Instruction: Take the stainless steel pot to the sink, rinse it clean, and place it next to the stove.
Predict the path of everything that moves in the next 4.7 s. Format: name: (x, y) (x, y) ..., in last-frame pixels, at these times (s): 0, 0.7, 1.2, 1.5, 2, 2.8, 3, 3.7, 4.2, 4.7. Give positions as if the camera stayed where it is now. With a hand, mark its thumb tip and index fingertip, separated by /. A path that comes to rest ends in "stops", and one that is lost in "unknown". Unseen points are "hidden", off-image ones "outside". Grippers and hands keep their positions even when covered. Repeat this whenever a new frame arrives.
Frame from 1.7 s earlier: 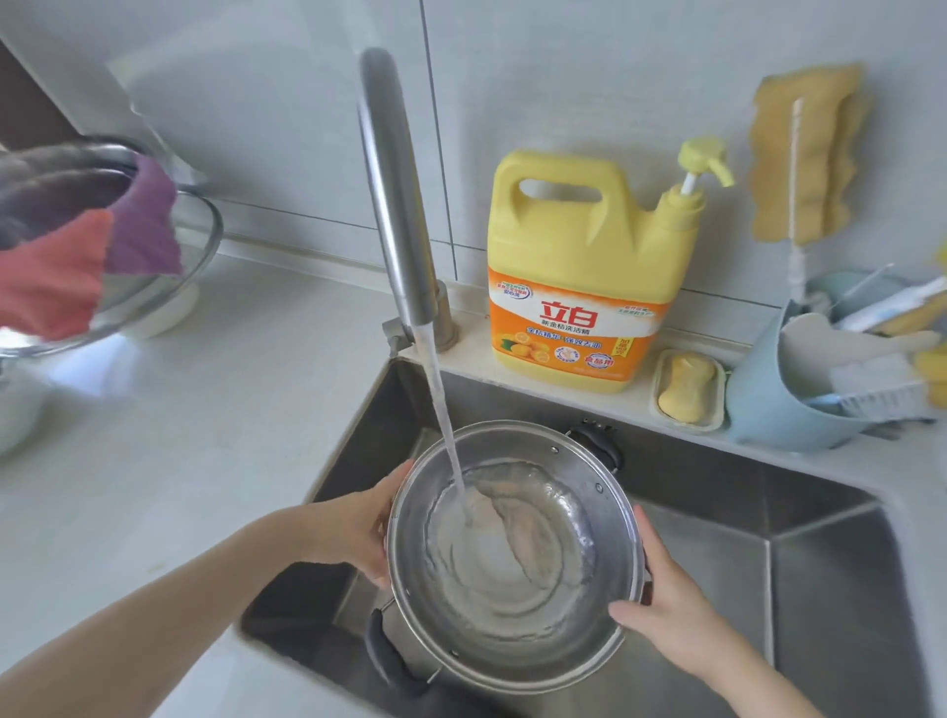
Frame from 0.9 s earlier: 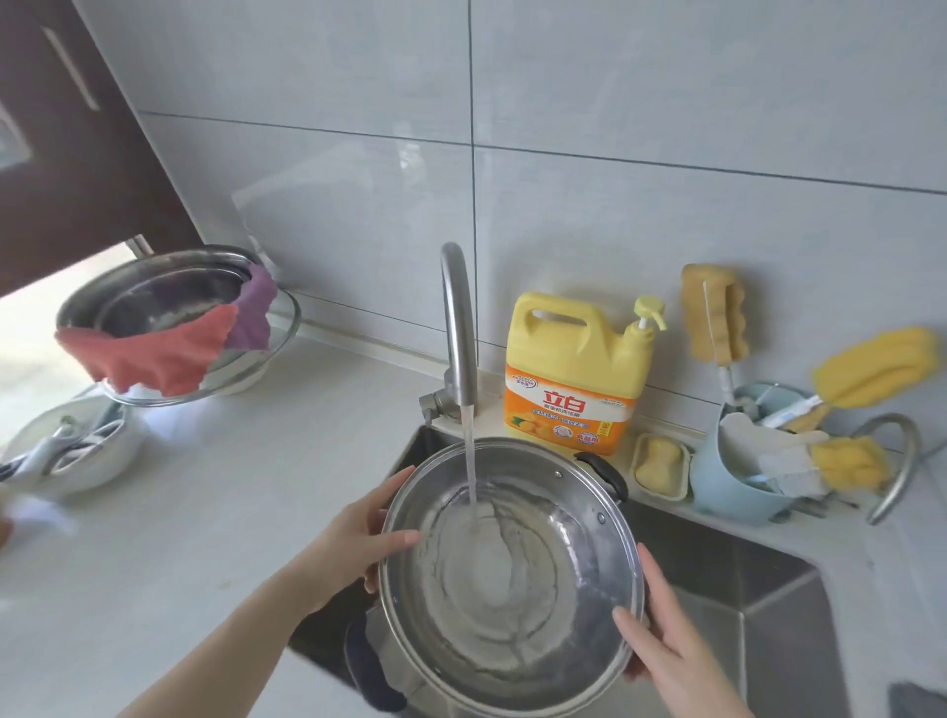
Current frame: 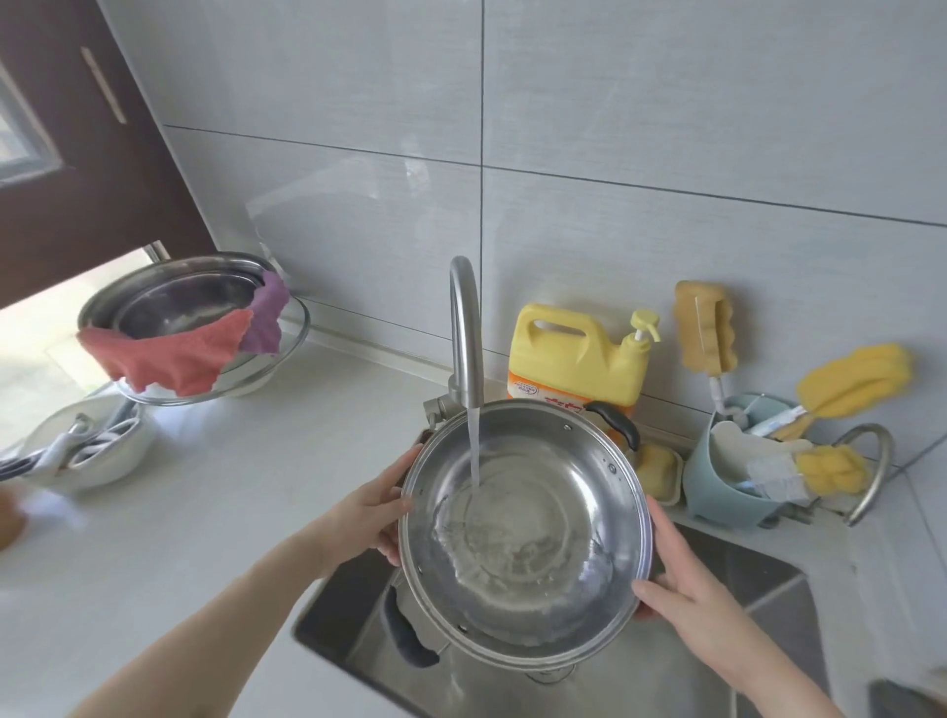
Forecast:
stainless steel pot with black handles: (524, 534) (502, 557) (528, 560) (548, 548) (624, 513) (616, 507) (568, 527) (465, 553) (525, 529) (509, 566)
left hand: (418, 497)/(427, 444) (403, 505)/(424, 456) (427, 519)/(445, 466) (446, 501)/(472, 453) (479, 503)/(491, 455) (477, 495)/(488, 440) (449, 499)/(469, 450) (395, 451)/(431, 433) (414, 498)/(431, 448) (418, 503)/(451, 465)
right hand: (630, 585)/(638, 494) (603, 620)/(607, 536) (631, 610)/(626, 523) (638, 612)/(659, 530) (731, 605)/(785, 540) (724, 605)/(771, 529) (658, 622)/(699, 537) (529, 663)/(537, 583) (628, 589)/(632, 500) (594, 641)/(600, 561)

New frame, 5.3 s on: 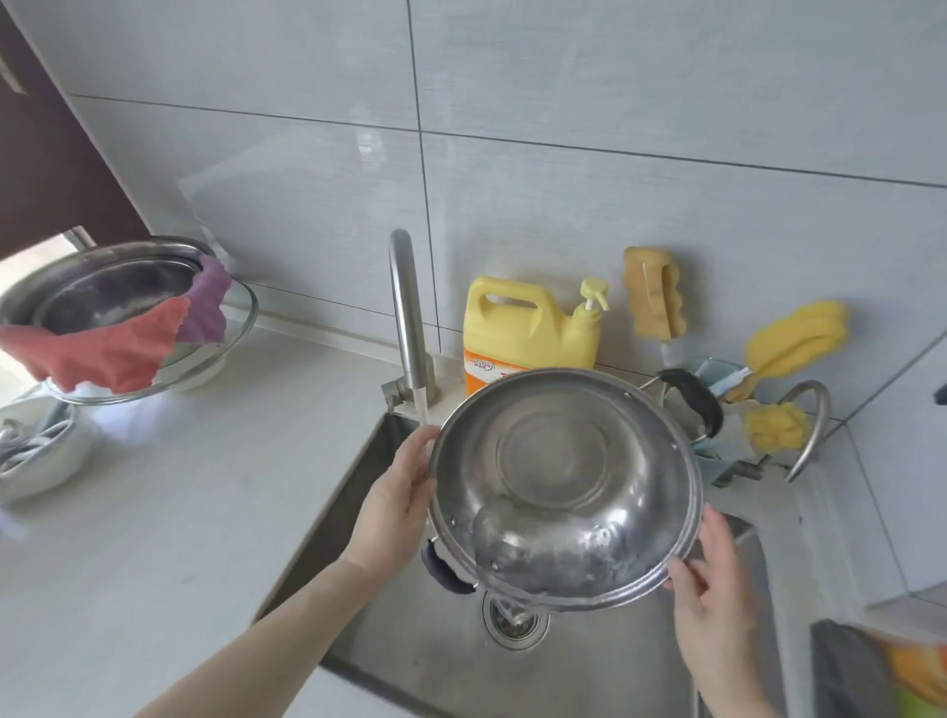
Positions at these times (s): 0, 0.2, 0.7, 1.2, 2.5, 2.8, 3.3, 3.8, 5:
stainless steel pot with black handles: (564, 489) (600, 440) (698, 346) (557, 542) (479, 558) (457, 554) (518, 518) (525, 518) (473, 551)
left hand: (427, 481)/(445, 431) (430, 446)/(435, 397) (432, 386)/(436, 332) (452, 472)/(476, 445) (347, 508)/(395, 491) (353, 476)/(388, 457) (403, 494)/(408, 472) (377, 528)/(397, 510) (381, 555)/(387, 453)
right hand: (670, 564)/(690, 498) (712, 532)/(758, 479) (845, 469)/(910, 440) (666, 579)/(673, 520) (584, 588)/(577, 558) (547, 617)/(548, 576) (616, 579)/(625, 520) (616, 590)/(624, 554) (560, 634)/(587, 511)

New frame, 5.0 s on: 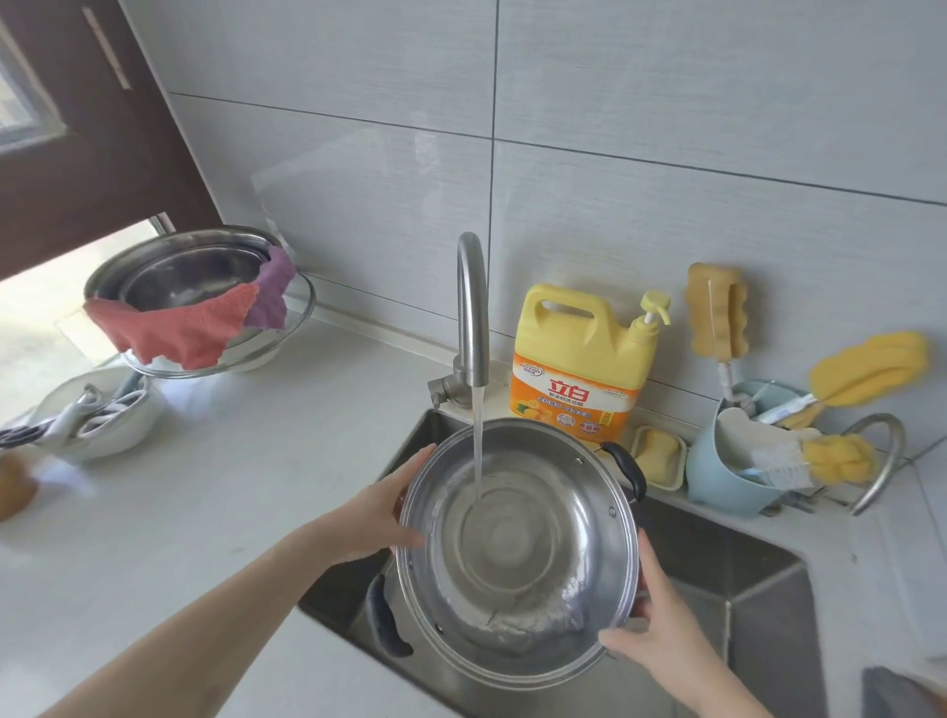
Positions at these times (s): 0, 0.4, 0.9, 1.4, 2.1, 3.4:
stainless steel pot with black handles: (515, 552) (511, 542) (505, 520) (491, 502) (537, 494) (582, 509)
left hand: (425, 546)/(436, 448) (412, 549)/(422, 442) (385, 539)/(392, 453) (371, 535)/(376, 457) (418, 519)/(419, 445) (443, 532)/(448, 454)
right hand: (598, 645)/(631, 525) (594, 616)/(635, 511) (593, 611)/(631, 517) (582, 584)/(609, 490) (624, 586)/(644, 490) (643, 579)/(653, 554)

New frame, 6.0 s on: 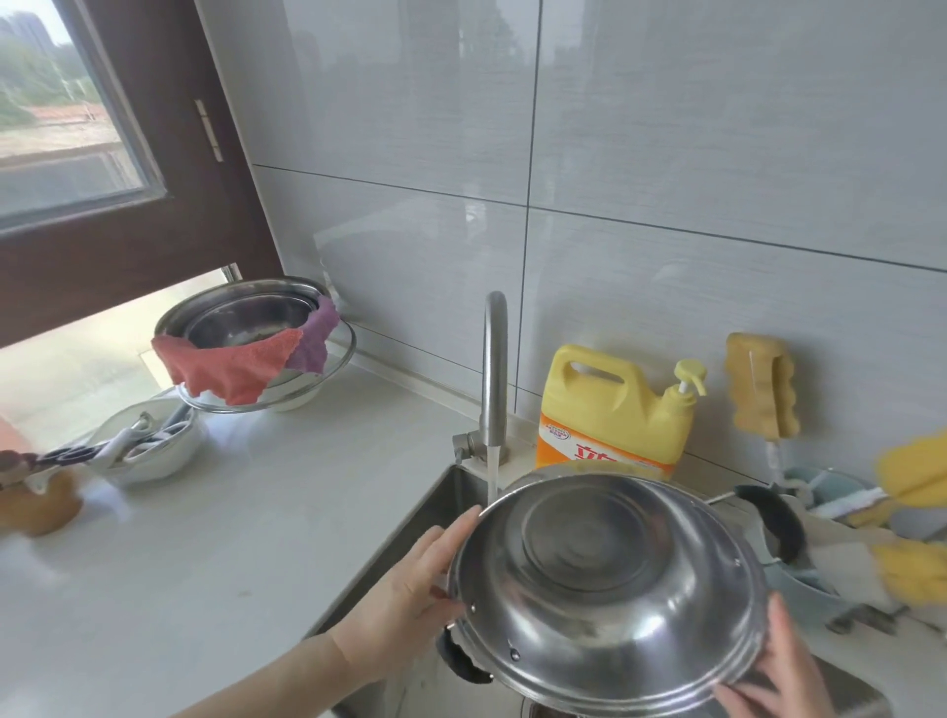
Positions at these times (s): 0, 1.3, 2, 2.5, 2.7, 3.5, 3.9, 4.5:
stainless steel pot with black handles: (607, 589) (526, 573) (570, 569) (641, 527) (704, 476) (695, 526) (654, 686) outside
left hand: (458, 596)/(475, 506) (398, 584)/(406, 500) (427, 573)/(445, 488) (453, 526)/(470, 442) (460, 496)/(461, 409) (476, 522)/(501, 428) (530, 619)/(578, 533) (550, 669)/(584, 619)
right hand: (747, 707)/(726, 596) (625, 638)/(636, 573) (680, 683)/(714, 571) (750, 665)/(840, 558) (812, 619)/(942, 540) (834, 669)/outside outside outside

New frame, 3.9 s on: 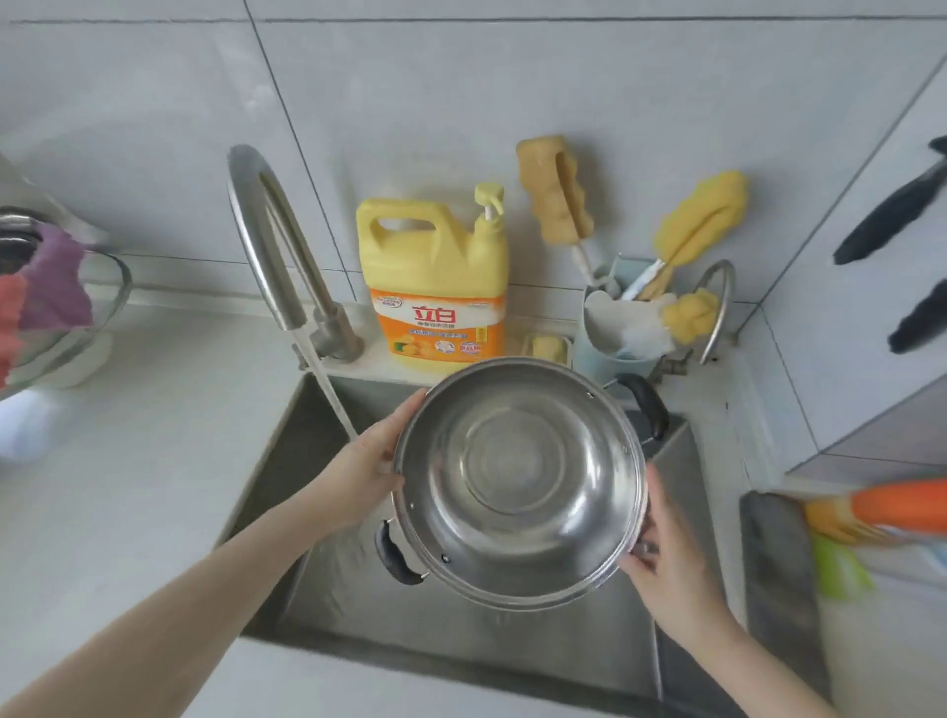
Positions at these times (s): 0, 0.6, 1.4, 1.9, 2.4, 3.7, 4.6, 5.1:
stainless steel pot with black handles: (519, 483) (514, 547) (516, 544) (504, 534) (504, 544) (500, 491) outside (557, 210)
left hand: (409, 478)/(428, 388) (455, 509)/(474, 459) (373, 491)/(380, 459) (300, 382)/(286, 369) (371, 424)/(349, 387) (394, 557)/(376, 417) unknown
right hand: (612, 552)/(639, 459) (557, 589)/(580, 528) (599, 568)/(586, 470) (558, 581)/(586, 485) (567, 601)/(581, 494) (603, 575)/(623, 434) outside (761, 381)/(878, 40)

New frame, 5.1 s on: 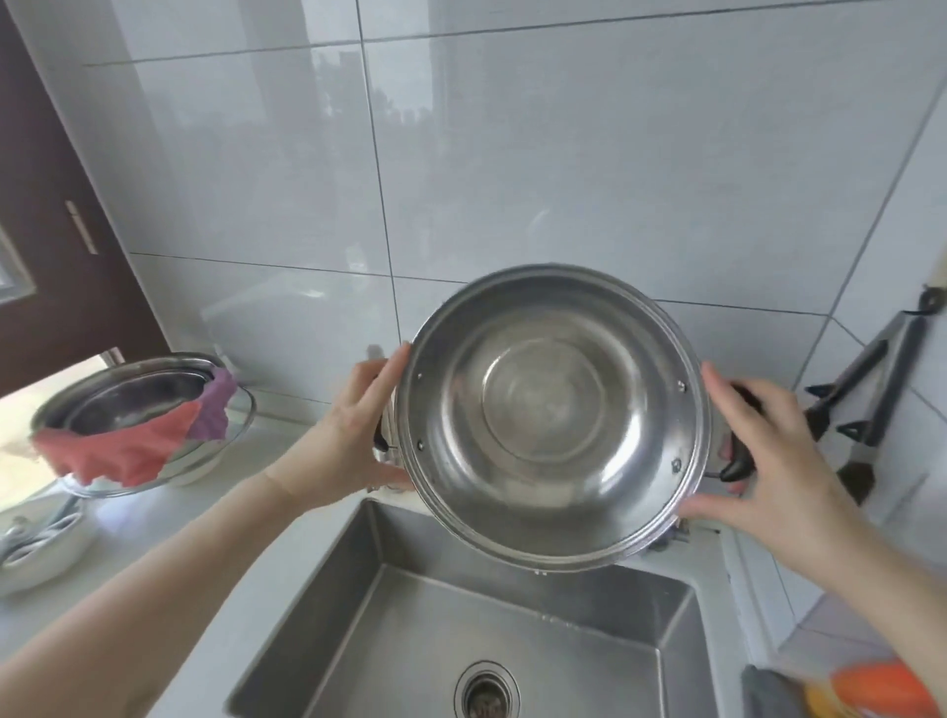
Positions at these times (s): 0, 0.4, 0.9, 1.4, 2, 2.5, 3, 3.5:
stainless steel pot with black handles: (550, 417) (540, 529) (599, 592) hidden hidden hidden hidden hidden
left hand: (414, 482)/(406, 339) (410, 553)/(447, 430) (454, 565)/(523, 454) unknown
right hand: (675, 530)/(681, 370) (674, 623)/(662, 470) outside/(773, 577) unknown

